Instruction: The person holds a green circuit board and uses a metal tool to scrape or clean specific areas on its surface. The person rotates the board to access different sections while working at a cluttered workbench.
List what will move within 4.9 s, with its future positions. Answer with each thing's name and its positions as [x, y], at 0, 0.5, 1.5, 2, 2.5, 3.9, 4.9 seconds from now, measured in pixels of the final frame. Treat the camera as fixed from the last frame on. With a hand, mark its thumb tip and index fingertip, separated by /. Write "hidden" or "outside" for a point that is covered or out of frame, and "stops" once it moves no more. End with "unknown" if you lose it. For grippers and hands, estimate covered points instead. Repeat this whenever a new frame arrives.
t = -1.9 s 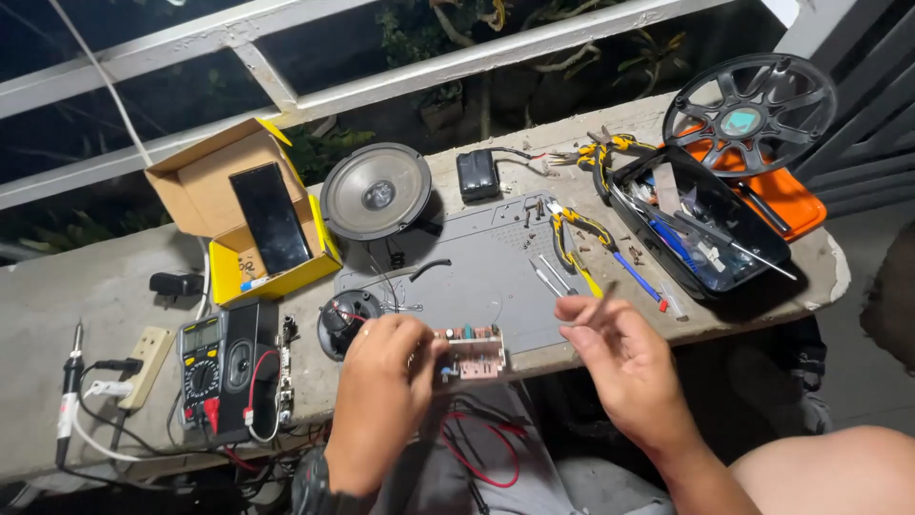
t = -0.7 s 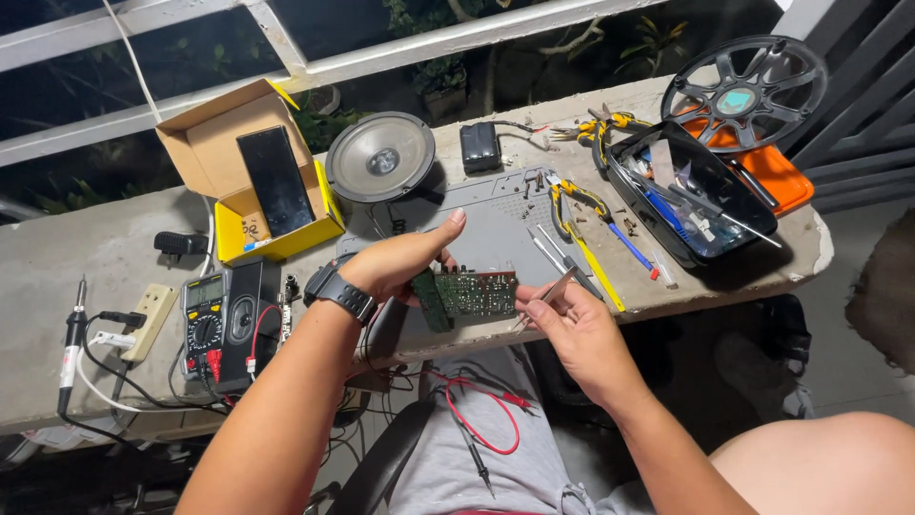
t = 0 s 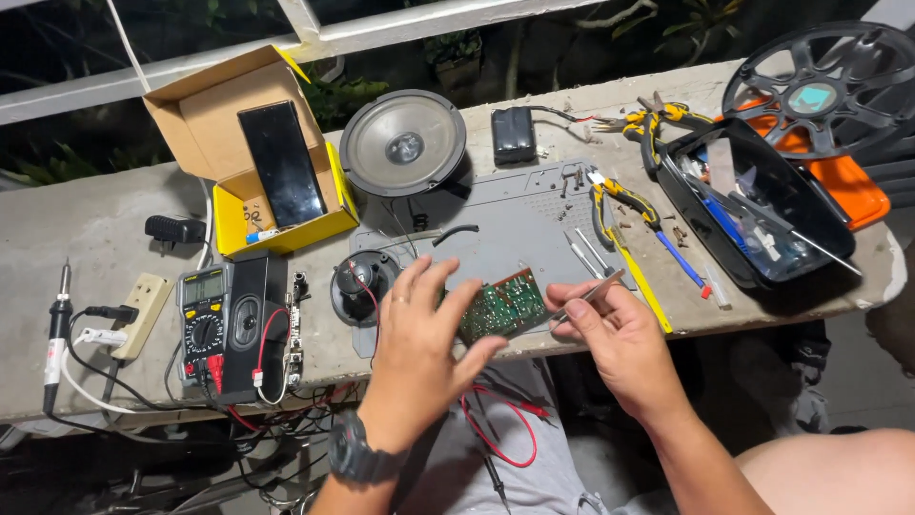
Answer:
metal tweezers: [588, 298] [591, 299] [598, 299] [601, 298] [601, 299] [547, 306] [545, 301]
left hand: [502, 340]/[476, 285] [499, 339]/[472, 285] [502, 334]/[452, 278] [499, 334]/[451, 275] [505, 352]/[451, 283] [502, 344]/[462, 288] [501, 344]/[461, 287]
right hand: [570, 304]/[560, 299] [578, 302]/[572, 297] [584, 302]/[579, 297] [587, 301]/[582, 299] [591, 300]/[586, 298] [536, 316]/[541, 305] [535, 308]/[540, 298]

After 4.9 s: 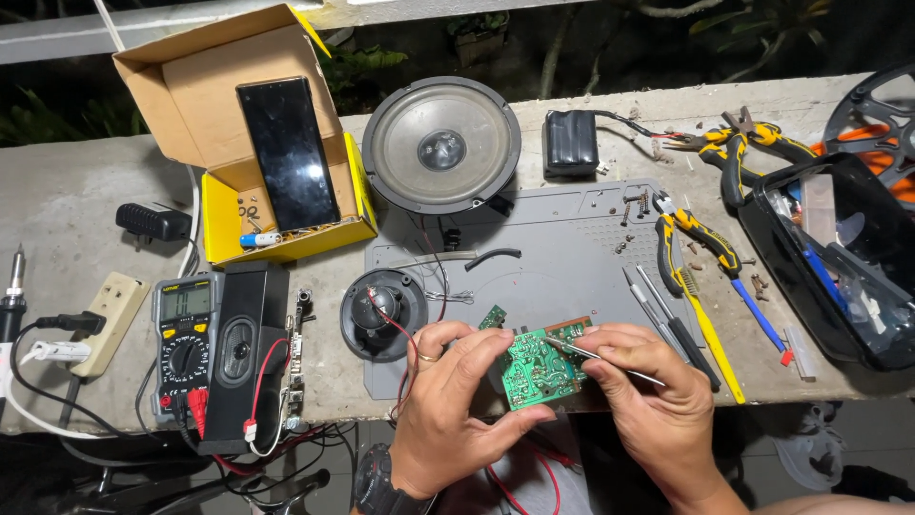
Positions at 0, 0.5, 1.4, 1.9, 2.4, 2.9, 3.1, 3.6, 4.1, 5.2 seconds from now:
green circuit board: [546, 365] [540, 360] [540, 362] [545, 365] [555, 389] stops
metal tweezers: [605, 360] [596, 362] [596, 358] [611, 353] [639, 392] [632, 470] [626, 470] [724, 406] [665, 396] [587, 476]
left hand: [553, 413]/[508, 339] [552, 411]/[503, 335] [555, 415]/[501, 336] [557, 420]/[504, 334] [561, 422]/[522, 352] [573, 477]/[561, 462] [562, 485]/[562, 469] [523, 491]/[471, 502] [526, 422]/[501, 369] [536, 437]/[495, 376]
right hand: [591, 367]/[600, 358] [579, 369]/[591, 363] [578, 362]/[588, 358] [596, 356]/[605, 357] [618, 390]/[630, 394] [596, 465]/[607, 469] [593, 462]/[606, 472] [724, 396]/[714, 417] [655, 407]/[656, 380] [559, 466]/[576, 469]

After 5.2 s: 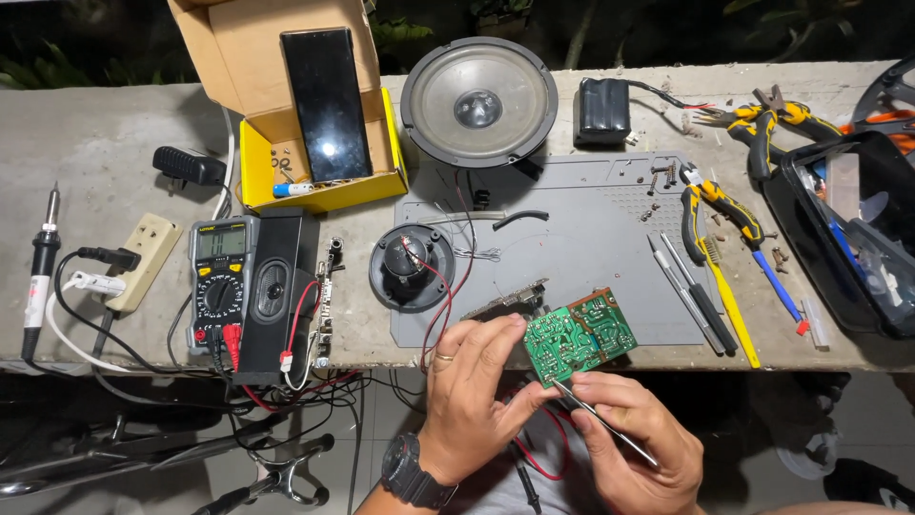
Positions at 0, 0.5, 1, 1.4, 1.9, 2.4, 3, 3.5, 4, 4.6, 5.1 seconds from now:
metal tweezers: [603, 422] [603, 418] [603, 418] [600, 419] [625, 423] [618, 417] [613, 417] [607, 412] [613, 412] [614, 414] [712, 392]
right hand: [576, 414]/[593, 415] [575, 414]/[594, 414] [574, 412]/[587, 408] [572, 416]/[586, 410] [597, 418]/[611, 413] [587, 410]/[608, 413] [590, 413]/[606, 408] [584, 411]/[602, 404] [584, 410]/[606, 404] [593, 410]/[608, 400] [685, 381]/[712, 380]

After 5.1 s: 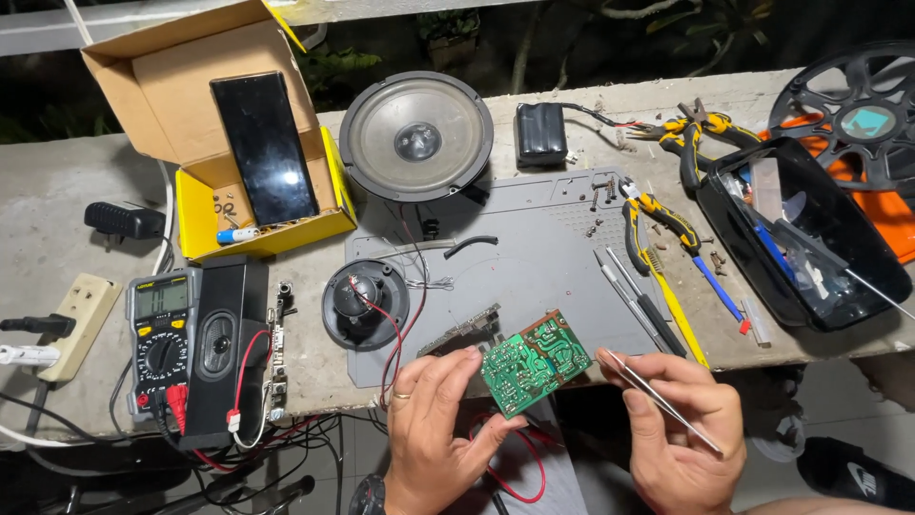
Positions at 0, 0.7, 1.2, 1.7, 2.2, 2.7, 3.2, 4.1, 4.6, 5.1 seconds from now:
metal tweezers: [663, 403] [613, 412] [606, 410] [609, 405] stops
right hand: [638, 394]/[662, 392] [591, 414]/[605, 405] [583, 412]/[599, 401] [589, 411]/[602, 399] [591, 406]/[604, 397] [588, 408]/[602, 396] [586, 408]/[600, 396] [581, 409]/[592, 399] stops

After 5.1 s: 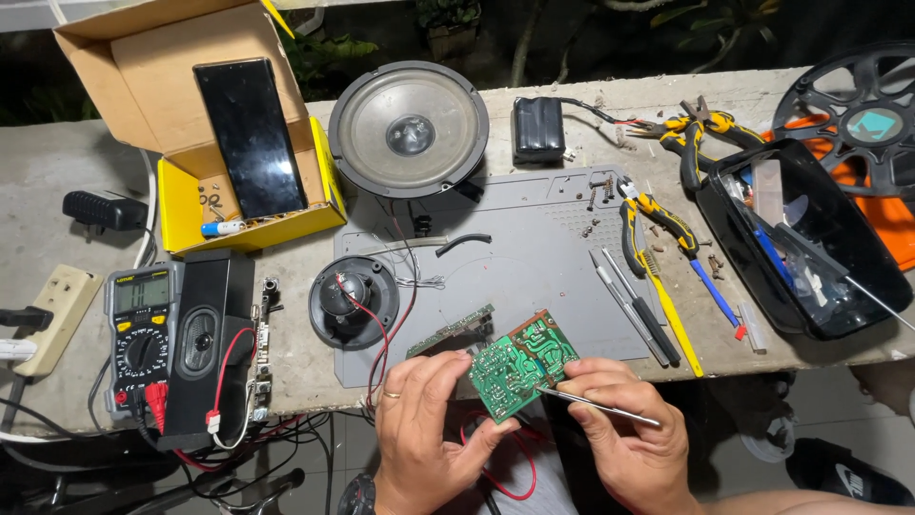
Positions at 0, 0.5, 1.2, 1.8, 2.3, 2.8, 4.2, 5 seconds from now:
metal tweezers: [598, 405] [608, 411] [595, 416] [581, 417] [586, 417] [590, 416] [594, 410] [642, 381]
left hand: [512, 422]/[466, 361] [516, 419]/[457, 371] [519, 418]/[455, 380] [521, 420]/[458, 382] [521, 419]/[458, 381] [520, 419]/[459, 381] [519, 421]/[458, 381] [505, 411]/[475, 365]
right hand: [577, 408]/[582, 402] [590, 419]/[606, 405] [569, 418]/[584, 404] [561, 415]/[572, 410] [563, 415]/[576, 407] [567, 412]/[582, 406] [569, 408]/[581, 401] [625, 384]/[636, 372]

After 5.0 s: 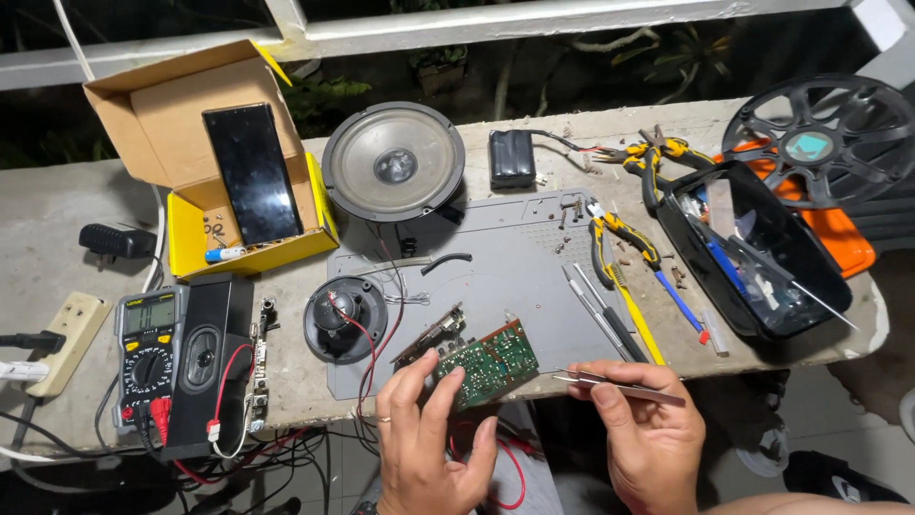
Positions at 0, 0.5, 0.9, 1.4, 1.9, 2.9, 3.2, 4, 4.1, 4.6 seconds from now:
green circuit board: [489, 366] [525, 378] [525, 378] [525, 378] [525, 378] [495, 366] [501, 368] stops
metal tweezers: [615, 385] [624, 401] [629, 395] [677, 373] [681, 370] [579, 406] [564, 399] [555, 389] [553, 387] [552, 378]
left hand: [488, 417]/[459, 373] [561, 410]/[561, 397] [571, 395]/[564, 395] [537, 273]/[514, 281] [510, 252]/[508, 259] [493, 394]/[466, 348] [522, 404]/[477, 353] stops
right hand: [599, 388]/[609, 377] [597, 404]/[604, 387] [605, 398]/[610, 381] [655, 371]/[659, 359] [660, 369]/[664, 357] [559, 412]/[566, 399] [547, 401]/[554, 391] [552, 390]/[544, 370] [552, 389]/[543, 369] [552, 380]/[542, 366]

